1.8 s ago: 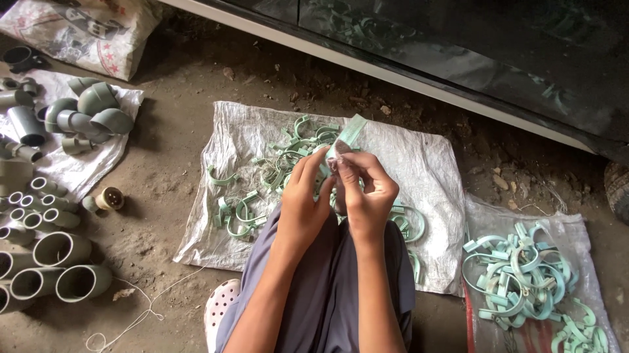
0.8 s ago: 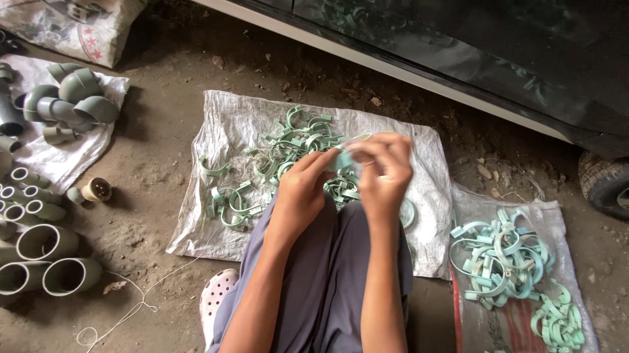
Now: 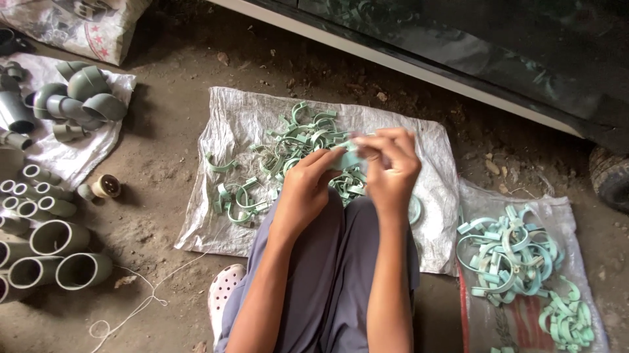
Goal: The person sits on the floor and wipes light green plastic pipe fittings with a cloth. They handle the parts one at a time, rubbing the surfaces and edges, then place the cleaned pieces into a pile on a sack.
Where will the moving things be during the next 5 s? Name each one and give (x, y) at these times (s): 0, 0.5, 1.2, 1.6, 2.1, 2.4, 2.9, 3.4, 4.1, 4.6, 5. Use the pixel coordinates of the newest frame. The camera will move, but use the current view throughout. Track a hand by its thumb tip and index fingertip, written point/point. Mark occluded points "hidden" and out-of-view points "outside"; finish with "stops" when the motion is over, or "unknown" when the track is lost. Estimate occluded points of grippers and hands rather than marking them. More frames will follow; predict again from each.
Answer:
light green plastic pipe clamp: (347, 157) (339, 155) (342, 177) (317, 210) (320, 127) (314, 154) (301, 149) (312, 159) (322, 159) (319, 153) (299, 188)
pink cloth: (364, 150) (368, 162) (372, 185) (344, 221) (300, 148) (326, 138) (305, 158) (315, 159) (352, 167) (351, 162) (313, 150)
left hand: (341, 170)/(347, 153) (323, 171)/(331, 153) (336, 202)/(332, 166) (320, 217)/(316, 197) (307, 159)/(302, 152) (315, 160)/(310, 147) (313, 171)/(308, 166) (319, 171)/(314, 160) (319, 171)/(318, 152) (310, 163)/(307, 147) (321, 175)/(320, 168)
right hand: (360, 142)/(356, 145) (363, 133)/(362, 134) (381, 151)/(379, 153) (336, 196)/(335, 196) (302, 145)/(299, 152) (326, 134)/(322, 143) (308, 153)/(304, 164) (315, 153)/(312, 161) (353, 136)/(348, 140) (372, 132)/(368, 118) (331, 146)/(315, 122)

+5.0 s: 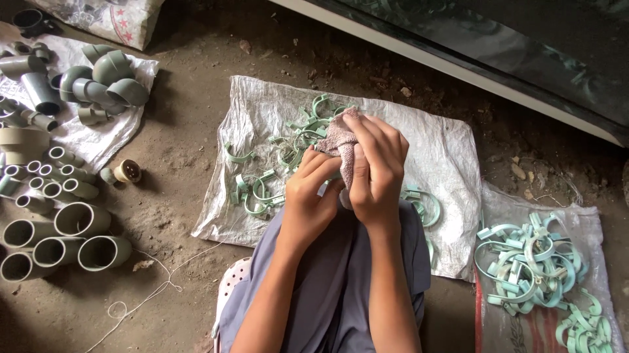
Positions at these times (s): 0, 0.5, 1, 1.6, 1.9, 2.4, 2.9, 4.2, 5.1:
light green plastic pipe clamp: (323, 186) (351, 179) (312, 154) (315, 156) (317, 157) (313, 157) hidden (293, 149) (292, 152)
pink cloth: (342, 147) (373, 163) (354, 159) (329, 159) (370, 165) (367, 169) (366, 167) (338, 161) (336, 163)
left hand: (347, 173)/(347, 167) (360, 182)/(360, 166) (348, 184)/(347, 189) (338, 178)/(344, 177) (346, 190)/(359, 187) (344, 191)/(350, 195) (341, 186)/(348, 188) (341, 182)/(344, 177) (341, 180)/(345, 173)
right hand: (362, 144)/(346, 118) (403, 131)/(386, 102) (382, 138)/(369, 96) (343, 157)/(337, 100) (401, 141)/(398, 86) (413, 142)/(394, 90) (418, 149)/(394, 91) (364, 167)/(364, 96) (345, 173)/(348, 107)

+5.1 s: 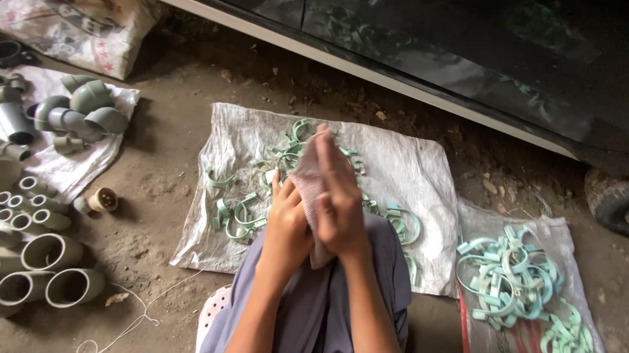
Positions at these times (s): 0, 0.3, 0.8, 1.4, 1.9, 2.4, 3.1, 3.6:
light green plastic pipe clamp: (271, 177) (287, 181) (339, 204) (343, 185) (329, 154) (329, 155) (325, 153) (287, 152)
pink cloth: (311, 188) (341, 186) (357, 178) (398, 194) (405, 192) (391, 193) (387, 188) (360, 177)
left hand: (319, 204)/(322, 196) (323, 206)/(337, 202) (338, 206)/(343, 198) (328, 197)/(327, 178) (293, 178)/(302, 166) (297, 176)/(305, 164) (299, 179)/(303, 163) (278, 173)/(284, 175)
right hand: (318, 198)/(320, 136) (376, 172)/(366, 122) (381, 163)/(380, 120) (430, 141)/(407, 146) (417, 141)/(404, 133) (401, 142)/(395, 144) (401, 138)/(365, 115) (378, 164)/(374, 132)

